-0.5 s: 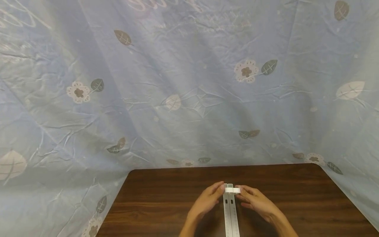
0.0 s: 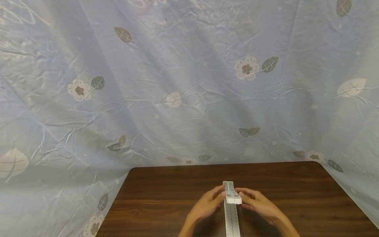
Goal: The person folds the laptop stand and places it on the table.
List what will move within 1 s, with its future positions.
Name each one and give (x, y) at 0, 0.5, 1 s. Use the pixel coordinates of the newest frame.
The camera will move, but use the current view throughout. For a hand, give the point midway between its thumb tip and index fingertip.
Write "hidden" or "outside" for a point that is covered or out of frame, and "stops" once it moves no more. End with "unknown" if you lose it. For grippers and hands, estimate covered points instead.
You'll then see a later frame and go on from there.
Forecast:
left hand: (218, 186) (220, 194) (223, 208)
right hand: (230, 189) (230, 194) (229, 203)

